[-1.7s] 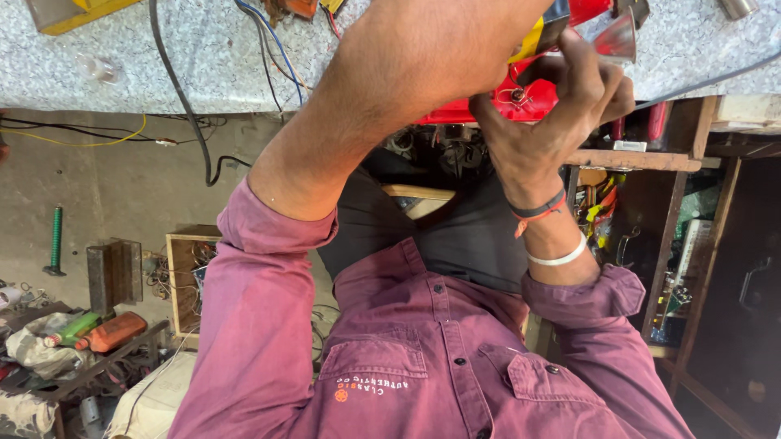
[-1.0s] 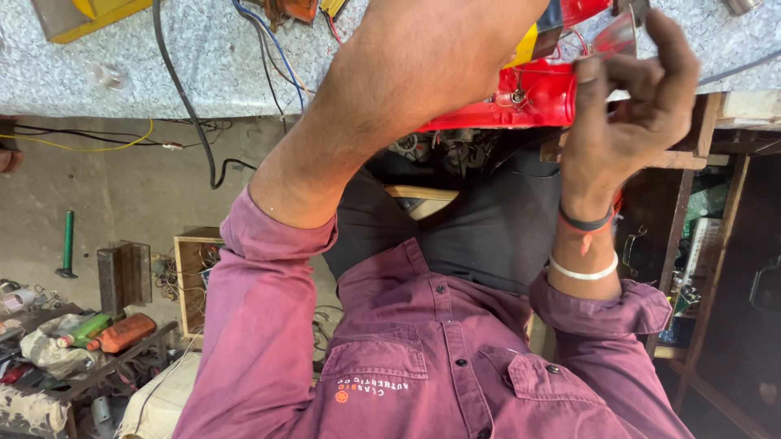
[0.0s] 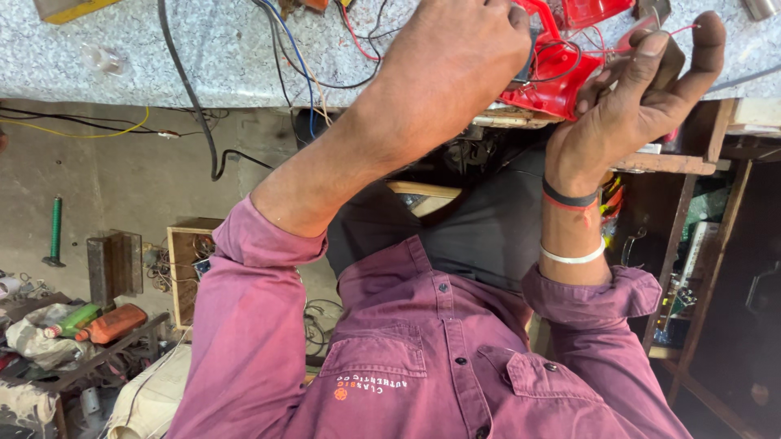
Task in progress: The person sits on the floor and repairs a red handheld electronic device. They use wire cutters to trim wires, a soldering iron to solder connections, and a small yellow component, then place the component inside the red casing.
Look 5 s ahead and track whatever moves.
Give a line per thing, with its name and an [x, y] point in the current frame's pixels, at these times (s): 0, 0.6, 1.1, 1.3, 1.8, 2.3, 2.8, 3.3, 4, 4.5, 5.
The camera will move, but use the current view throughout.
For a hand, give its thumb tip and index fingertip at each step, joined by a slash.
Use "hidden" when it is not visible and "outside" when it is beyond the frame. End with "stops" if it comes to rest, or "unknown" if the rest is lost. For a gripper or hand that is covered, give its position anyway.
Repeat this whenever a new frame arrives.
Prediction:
red flashlight casing half: [547, 76] [524, 57] [492, 45] [492, 42] [507, 46] stops
yellow and black battery: [525, 59] [487, 53] [476, 48] [477, 47] [485, 46] stops
small yellow-backed LED strip with wires: outside outside outside outside outside outside [273, 46] [315, 51] [432, 87] [406, 145] [431, 151]
left hand: [481, 53]/[492, 30] [446, 52]/outside [444, 103]/outside [454, 101]/[389, 12] [375, 10]/outside [358, 2]/[355, 9] [327, 64]/[341, 56] [366, 79]/[391, 63] [416, 134]/[367, 73] [405, 150]/[337, 93] [460, 166]/[407, 120]
right hand: [658, 41]/[700, 25] [535, 95]/[548, 43] [495, 81]/[507, 23] [493, 78]/[508, 24] [520, 89]/[543, 36] [586, 125]/[606, 103] [508, 138]/[531, 113] [460, 108]/[488, 67] [490, 74]/[503, 32] [494, 125]/[505, 102] [504, 156]/[516, 142]

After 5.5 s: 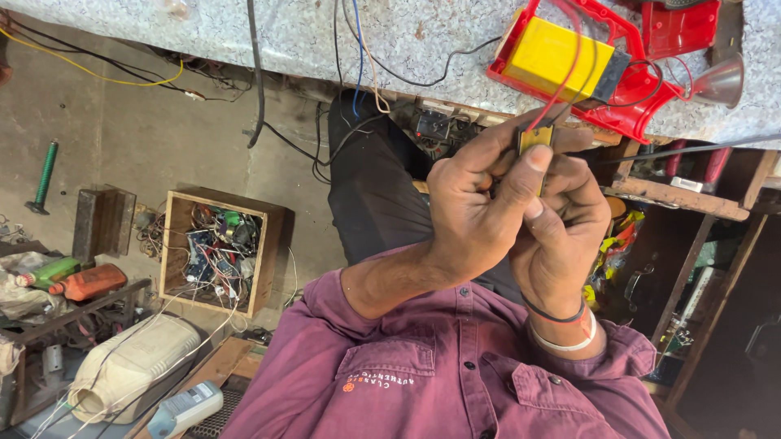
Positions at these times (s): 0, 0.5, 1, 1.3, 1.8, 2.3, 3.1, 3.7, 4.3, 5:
small yellow-backed LED strip with wires: [535, 152] [500, 149] [489, 137] [478, 133] [458, 134] [481, 102] [480, 120] [481, 121] [479, 119] [488, 110]
red-handled soldering iron: hidden hidden outside outside outside outside [641, 220] [644, 218] [635, 221] hidden
left hand: [540, 154]/[552, 122] [499, 139]/[521, 118] [489, 138]/[499, 114] [478, 129]/[490, 108] [459, 132]/[472, 107] [477, 105]/[498, 72] [499, 109]/[503, 76] [502, 111]/[509, 81] [498, 110]/[503, 77] [485, 102]/[499, 86]
right hand: [535, 201]/[544, 186] [727, 138]/[744, 134] outside outside outside [780, 191]/outside [660, 239]/[684, 233] [655, 241]/[675, 227] [655, 250]/[678, 254] unknown

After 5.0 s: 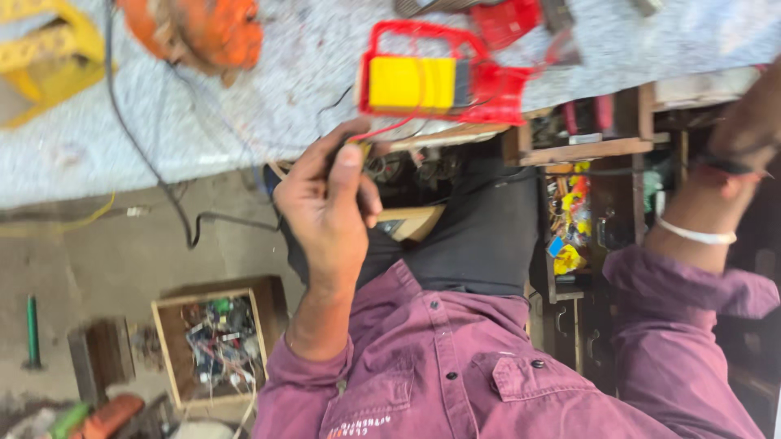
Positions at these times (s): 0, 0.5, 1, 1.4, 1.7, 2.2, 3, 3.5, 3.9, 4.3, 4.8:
small yellow-backed LED strip with wires: [358, 154] [362, 163] [418, 170] [440, 215] [456, 192] [454, 191] [436, 194] [392, 190] [402, 182] [427, 164] [398, 166]
left hand: [352, 149]/[363, 127] [381, 147]/[382, 119] [433, 168]/[376, 110] [451, 233]/[362, 121] [400, 206]/[338, 112] [405, 191]/[343, 116] [427, 190]/[439, 158] [388, 177]/[410, 153] [403, 166]/[423, 149] [426, 154]/[445, 138] [399, 156]/[416, 139]

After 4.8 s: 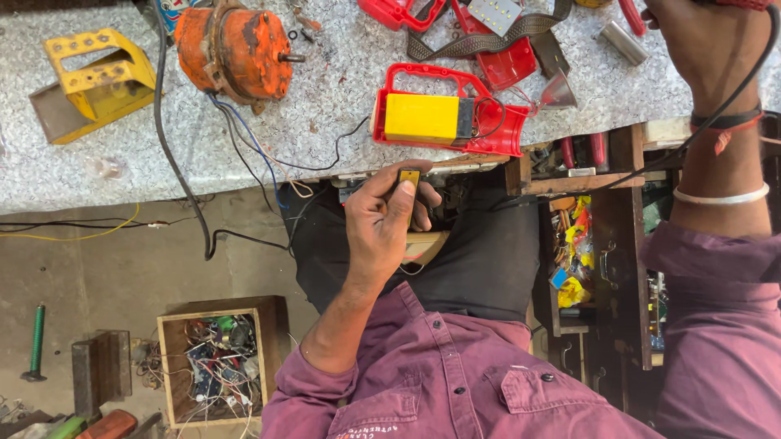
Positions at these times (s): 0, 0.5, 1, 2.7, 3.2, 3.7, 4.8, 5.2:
small yellow-backed LED strip with wires: [408, 190] [399, 164] [397, 186] [386, 183] [395, 185] [434, 195] [455, 209] [521, 197]
red-handled soldering iron: [732, 4] [625, 179] [584, 204] hidden hidden hidden hidden hidden
left hand: [409, 181]/[425, 167] [401, 167]/[410, 142] [405, 183]/[409, 156] [384, 174]/[402, 159] [395, 174]/[411, 157] [432, 212]/[434, 158] [432, 237]/[386, 157] [467, 217]/[449, 164]
right hand: outside [607, 200]/[604, 189] [595, 227]/[595, 215] [676, 144]/[693, 124] unknown

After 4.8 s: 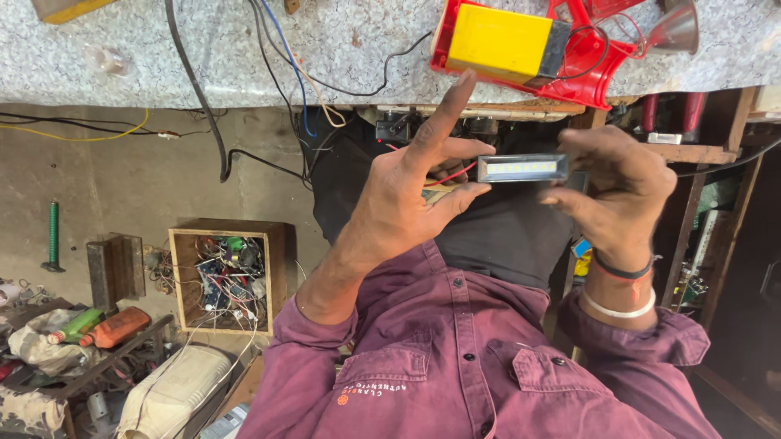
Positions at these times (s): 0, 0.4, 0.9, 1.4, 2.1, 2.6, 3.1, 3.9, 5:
red flashlight casing half: [525, 46] [525, 46] [543, 48] [558, 50] outside [451, 8] [432, 26] [465, 21] [470, 38]
yellow and black battery: [506, 43] [506, 43] [541, 47] [524, 50] outside [437, 67] [433, 88] [447, 63] hidden
small yellow-backed LED strip with wires: [522, 167] [593, 161] [679, 169] [648, 167] [632, 164] [629, 152] [750, 72] [618, 10] [518, 42]
left hand: [484, 195]/[453, 90] [529, 178]/[522, 109] [507, 72]/outside [511, 101]/outside [513, 81]/outside [411, 31]/outside [396, 49]/outside [473, 57]/[461, 2] [416, 63]/[364, 7]
right hand: [542, 192]/[569, 141] [590, 176]/[582, 163] [694, 179]/[699, 140] [663, 172]/[670, 139] [644, 166]/[652, 135] [641, 151]/[653, 119] [774, 84]/[766, 73] [596, 36]/[610, 18] [495, 92]/outside

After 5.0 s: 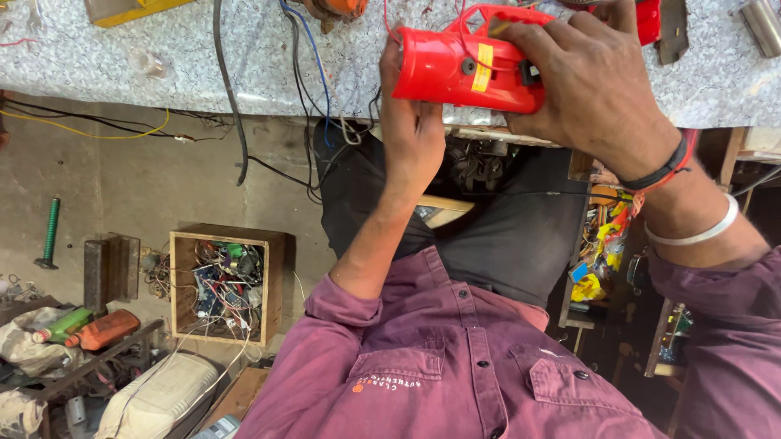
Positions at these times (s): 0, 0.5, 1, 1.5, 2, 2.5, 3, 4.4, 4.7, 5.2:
small yellow-backed LED strip with wires: [532, 73] [661, 71] [626, 126] [626, 133] [584, 123] [619, 74] [593, 78] [530, 124] [528, 116] [514, 115]
left hand: [437, 86]/[396, 34] [430, 102]/[379, 43] [524, 155]/[510, 110] [518, 165]/[526, 128] [515, 134]/[509, 100] [458, 173]/[456, 144] [438, 161]/[434, 140] [436, 162]/[432, 143] [442, 164]/[439, 146] [428, 162]/[426, 145]
right hand: [509, 116]/[513, 28] [629, 84]/[632, 42] [602, 155]/[593, 78] [584, 167]/[589, 121] [535, 129]/[541, 107] [573, 63]/[576, 58] [557, 64]/[555, 59] [514, 104]/[530, 125] [514, 98]/[534, 117] [483, 97]/[498, 97]

